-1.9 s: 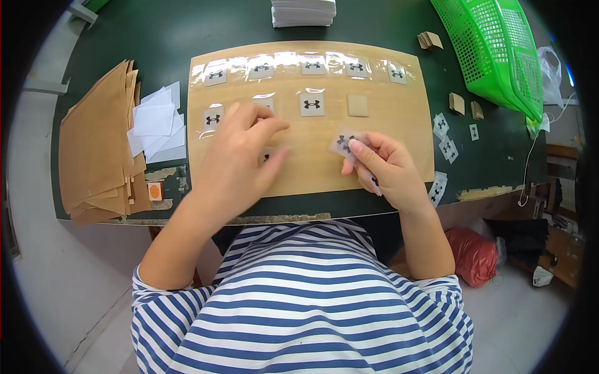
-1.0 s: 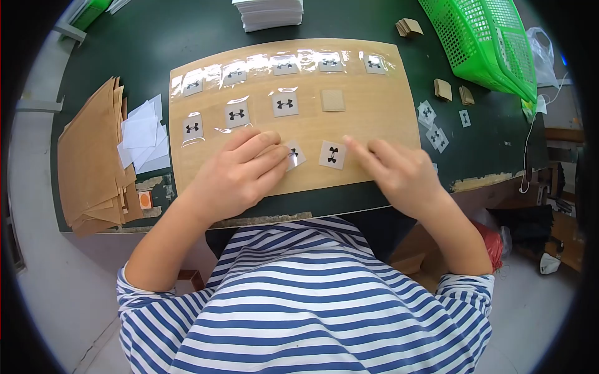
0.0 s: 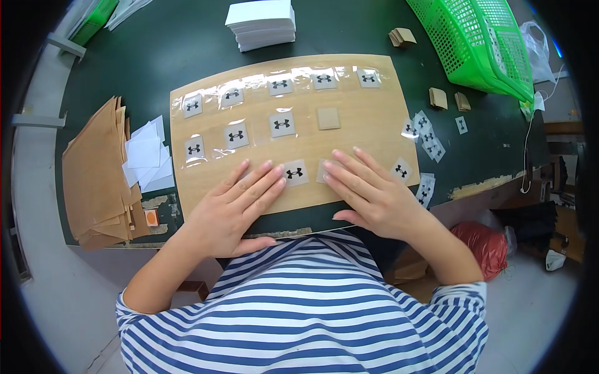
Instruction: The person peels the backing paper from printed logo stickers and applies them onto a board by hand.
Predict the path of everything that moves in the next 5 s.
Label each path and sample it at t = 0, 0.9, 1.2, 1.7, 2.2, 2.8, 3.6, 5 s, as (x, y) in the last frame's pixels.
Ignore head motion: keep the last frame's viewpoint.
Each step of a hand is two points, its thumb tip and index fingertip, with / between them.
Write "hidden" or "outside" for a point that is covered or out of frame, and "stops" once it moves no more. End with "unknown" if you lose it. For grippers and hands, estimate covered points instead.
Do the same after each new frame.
square logo sticker: (326, 171) (343, 166) stops
white backing paper: hidden (271, 12) (268, 9) (308, 218) (311, 221) (310, 225) (141, 160) (143, 159)
clear adhesive film: hidden (269, 11) (265, 7) (305, 220) (306, 220) (303, 224) (321, 168) (318, 206)
left hand: (281, 238)/(287, 181) (251, 22)/(250, 19) (253, 19)/(252, 17) (291, 210)/(289, 211) (311, 220)/(301, 232) (305, 222)/(297, 236) (126, 164)/(120, 163) (284, 222)/(282, 212)
right hand: (337, 213)/(335, 168) (350, 192)/(364, 163) (320, 186)/(322, 148) (325, 198)/(313, 170) (311, 210)/(297, 188) (314, 213)/(298, 194) (361, 171)/(365, 179) (353, 194)/(352, 200)

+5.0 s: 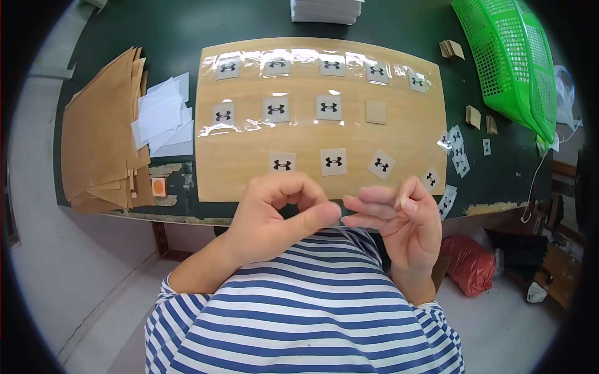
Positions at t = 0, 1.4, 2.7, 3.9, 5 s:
square logo sticker: (333, 162) (335, 161) (378, 111) (377, 116) (377, 110)
clear adhesive film: (369, 204) (336, 162) (378, 110) (377, 115) (377, 110)
left hand: (330, 215)/(328, 205) (311, 167)/(301, 179) (356, 109)/(351, 109) unknown
right hand: (405, 199)/(402, 204) (359, 162)/(367, 167) (391, 119)/(405, 118) stops

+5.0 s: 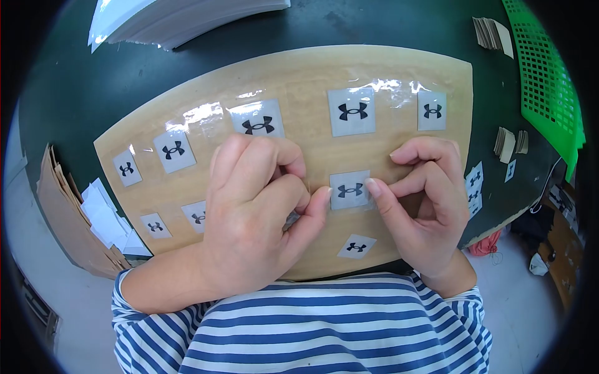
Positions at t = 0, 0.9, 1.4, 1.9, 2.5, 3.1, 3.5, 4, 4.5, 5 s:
square logo sticker: (350, 190) (350, 191) (350, 190) (349, 189) (351, 192) (354, 193) (363, 198) (367, 226) (343, 246) (340, 250)
clear adhesive film: (350, 190) (350, 191) (350, 190) (349, 189) (351, 192) (354, 193) (363, 198) (367, 228) (343, 246) (340, 250)

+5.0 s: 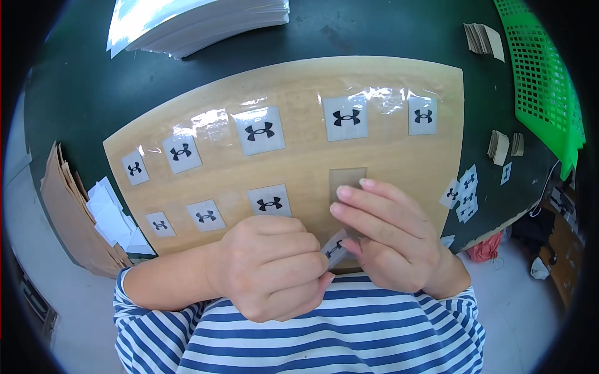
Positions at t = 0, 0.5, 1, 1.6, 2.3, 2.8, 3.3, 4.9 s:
square logo sticker: (336, 248) (334, 244) (354, 232) (346, 193) stops
clear adhesive film: (336, 248) (334, 244) (354, 232) (346, 193) stops
left hand: (329, 267)/(316, 276) (330, 265)/(318, 275) (321, 239)/(299, 252) (309, 195)/(292, 209) (311, 191)/(293, 209) unknown
right hand: (344, 241)/(363, 249) (342, 234)/(361, 245) (375, 225)/(397, 231) (367, 193)/(387, 200) (368, 191)/(389, 200) unknown

